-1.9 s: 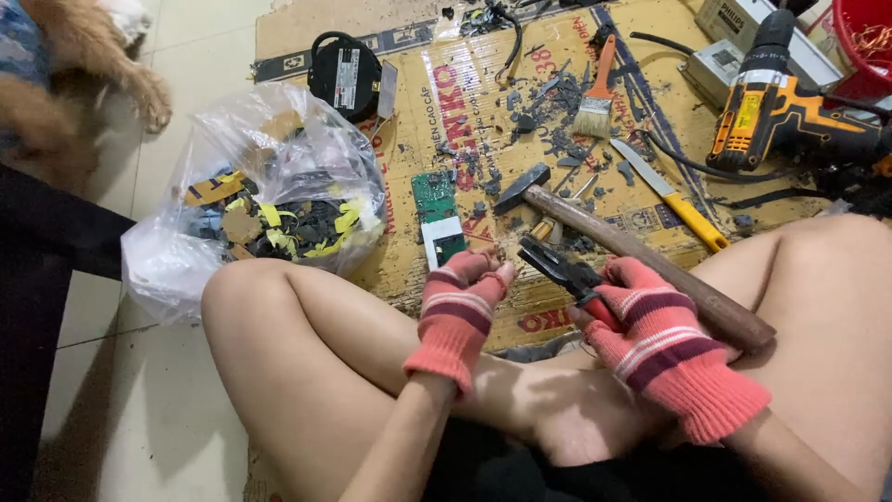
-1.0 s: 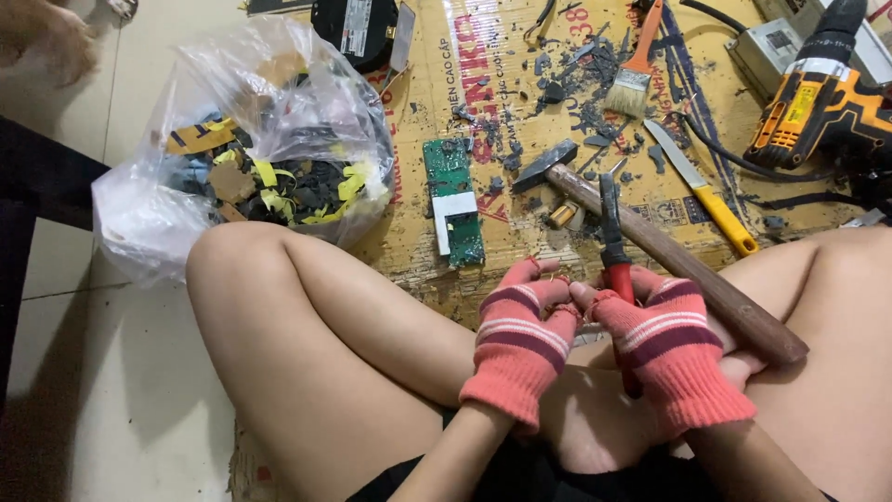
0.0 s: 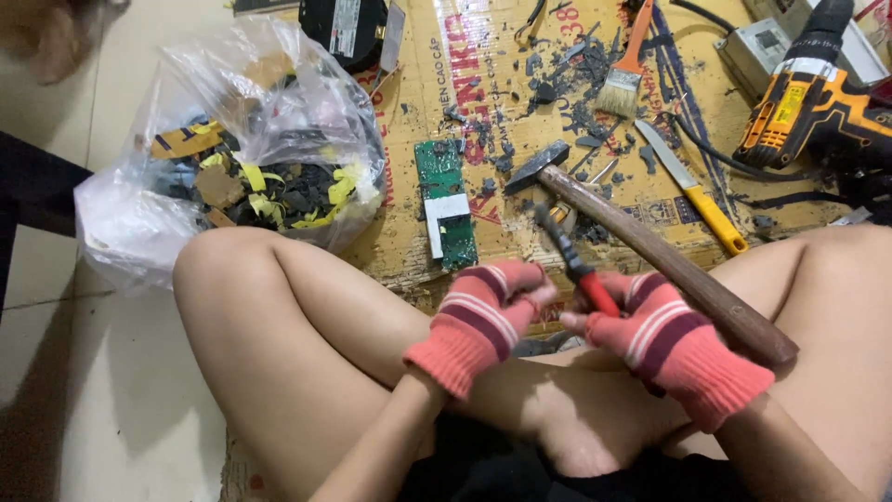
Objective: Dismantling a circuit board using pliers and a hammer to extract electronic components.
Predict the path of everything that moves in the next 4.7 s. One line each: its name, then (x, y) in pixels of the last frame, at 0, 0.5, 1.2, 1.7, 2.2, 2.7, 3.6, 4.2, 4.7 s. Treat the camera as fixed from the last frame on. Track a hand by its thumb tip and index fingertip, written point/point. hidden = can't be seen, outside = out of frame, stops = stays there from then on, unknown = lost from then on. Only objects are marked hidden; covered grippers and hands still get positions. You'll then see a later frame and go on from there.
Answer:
red-handled pliers: (588, 282) (615, 280) (705, 277) (729, 255) (722, 281) (667, 282) (669, 277) (680, 260) (687, 274)
small component with copper wire: (555, 300) (583, 322) (587, 259) (607, 201) (625, 244) (607, 222) (569, 238) (586, 271) (599, 231)
left hand: (545, 295)/(557, 291) (568, 324)/(569, 321) (589, 255)/(589, 253) (611, 208)/(592, 185) (622, 246)/(618, 229) (600, 229)/(611, 214) (567, 233)/(573, 222) (575, 271)/(579, 277) (593, 229)/(599, 239)
right hand: (572, 331)/(565, 313) (625, 346)/(601, 329) (672, 310)/(663, 316) (719, 294)/(727, 281) (718, 317)/(734, 296) (631, 298)/(657, 327) (638, 307)/(658, 305) (690, 289)/(703, 264) (661, 290)/(685, 277)

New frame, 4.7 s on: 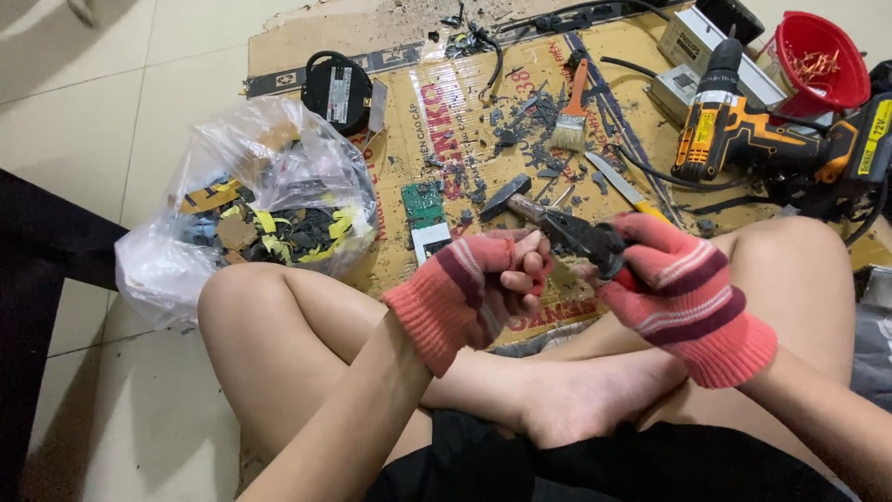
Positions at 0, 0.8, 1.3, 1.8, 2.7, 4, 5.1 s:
red-handled pliers: (610, 259) (583, 289) (593, 275) (586, 263) (595, 256) (577, 234) (562, 282)
small component with copper wire: (541, 231) (517, 208) (504, 213) (508, 227) (548, 205) (471, 230) (508, 248)
left hand: (534, 229)/(543, 239) (504, 234)/(506, 229) (500, 224)/(508, 231) (490, 220)/(486, 246) (532, 202)/(526, 219) (467, 221)/(465, 223) (519, 208)/(486, 267)
right hand: (594, 274)/(610, 262) (560, 284)/(561, 301) (565, 286)/(554, 266) (554, 278)/(544, 215) (561, 266)/(569, 247) (540, 246)/(546, 223) (567, 305)/(547, 264)

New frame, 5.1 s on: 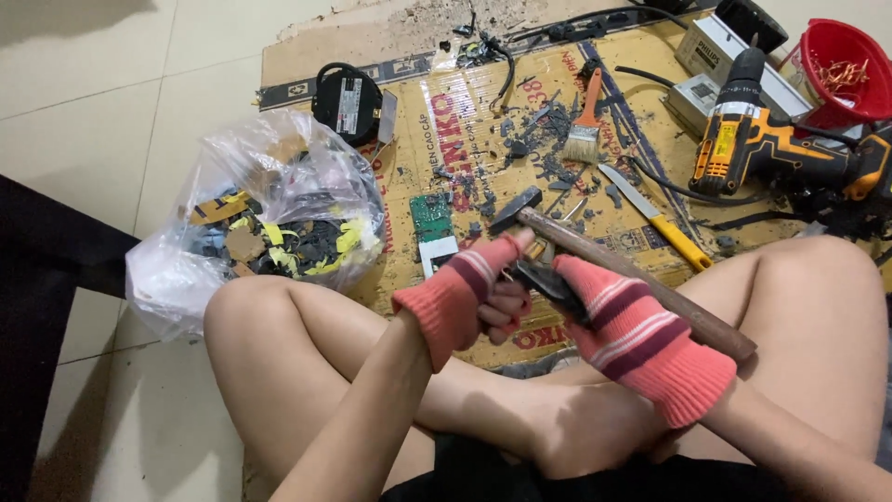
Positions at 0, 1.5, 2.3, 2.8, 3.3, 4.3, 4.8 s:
red-handled pliers: (569, 297) (571, 255) (559, 274) (565, 291) (574, 291) (566, 270) (567, 251)
small component with copper wire: (513, 262) (512, 227) (516, 295) (520, 305) (518, 262) (491, 225) (514, 261)
left hand: (524, 221)/(490, 282) (513, 224)/(498, 246) (512, 307)/(493, 310) (504, 311)/(495, 318) (511, 248)/(503, 269) (477, 205)/(487, 230) (525, 242)/(503, 272)
right hand: (574, 321)/(554, 279) (570, 270)/(559, 231) (546, 248)/(549, 249) (552, 271)/(548, 268) (564, 305)/(555, 288) (557, 279)/(541, 256) (566, 216)/(562, 226)

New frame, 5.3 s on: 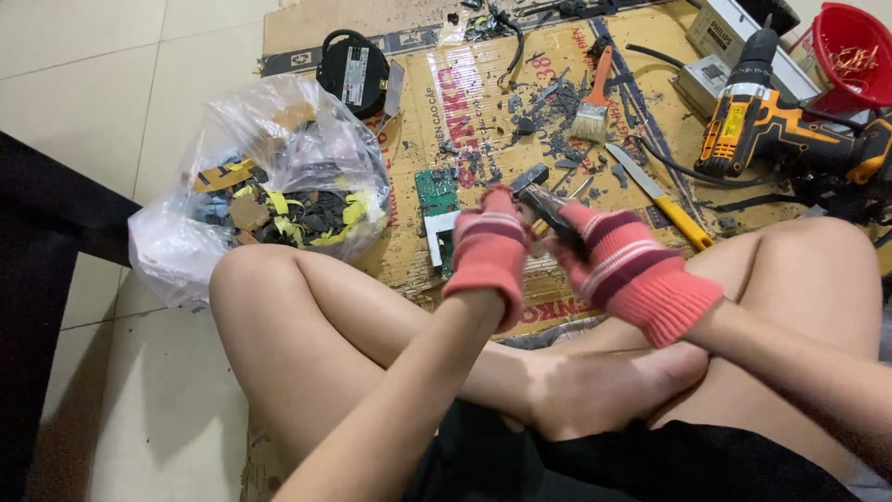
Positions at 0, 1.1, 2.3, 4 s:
red-handled pliers: (574, 240) (627, 263) (587, 259) (519, 290)
small component with copper wire: (516, 202) (555, 186) (539, 248) (470, 227)
left hand: (506, 189)/(520, 217) (539, 199)/(549, 183) (537, 247)/(548, 261) (463, 232)/(459, 231)
right hand: (557, 243)/(556, 239) (596, 268)/(601, 277) (610, 274)/(589, 244) (734, 208)/(733, 219)

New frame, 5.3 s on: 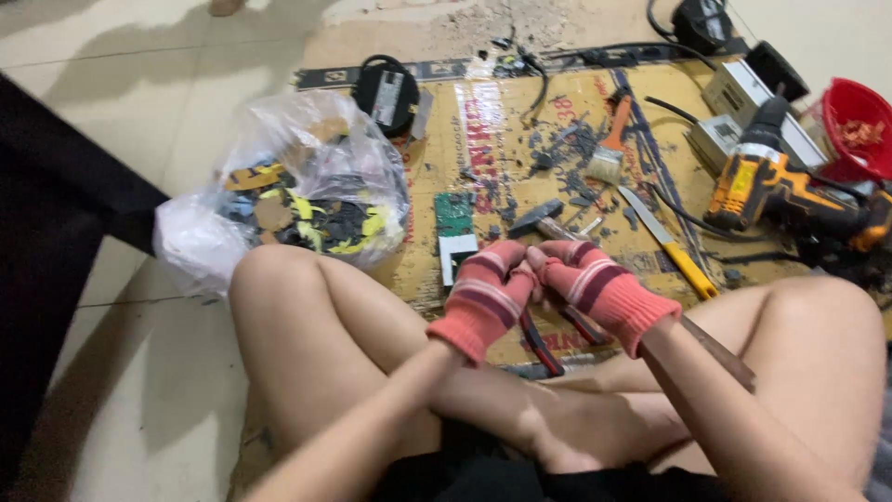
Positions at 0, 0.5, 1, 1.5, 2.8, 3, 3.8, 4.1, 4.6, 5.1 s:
red plastic tub of copper scraps: (857, 132) (857, 132) (857, 132) (857, 132) (857, 132) (857, 132) (857, 132) (857, 132) (857, 132) (886, 132)
small component with copper wire: (531, 258) (380, 180) (290, 149) (287, 128) (549, 214) (579, 243) hidden hidden hidden hidden
left hand: (534, 266)/(540, 274) (359, 187)/(372, 187) (259, 144)/(260, 159) (257, 122)/(252, 133) (531, 218)/(541, 205) (570, 247)/(569, 237) (543, 278)/(549, 289) (546, 274)/(549, 282) (546, 225)/(545, 230) (614, 209)/(609, 222)
right hand: (535, 265)/(519, 268) (394, 183)/(388, 201) (311, 152)/(306, 173) (306, 127)/(305, 153) (552, 208)/(543, 221) (588, 235)/(578, 246) (599, 281)/(596, 293) (604, 287)/(589, 283) (795, 196)/(785, 199) outside

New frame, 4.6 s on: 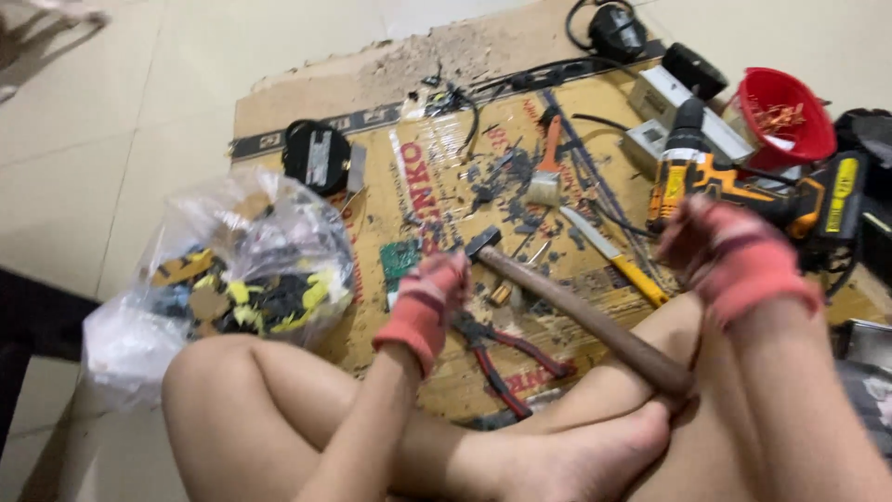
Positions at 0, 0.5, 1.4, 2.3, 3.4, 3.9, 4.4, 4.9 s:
wooden-handled hammer: (577, 310) (577, 310) (577, 310) (565, 300) (655, 274) stops
red plastic tub of copper scraps: (780, 123) (786, 112) (495, 152) (397, 164) stops
left hand: (463, 257)/(463, 261) (533, 228)/(532, 241) (473, 279)/(473, 287) (435, 301)/(429, 301) (481, 294)/(483, 283) (439, 269)/(438, 263) (429, 285)/(424, 288) (455, 318)/(459, 323)
right hand: (698, 197)/(688, 202) (842, 13)/(834, 16) (449, 116)/(470, 100) (547, 324)/(561, 286) (505, 310)/(520, 309) (492, 348)/(503, 325) (482, 348)/(486, 314) (461, 332)/(456, 327)

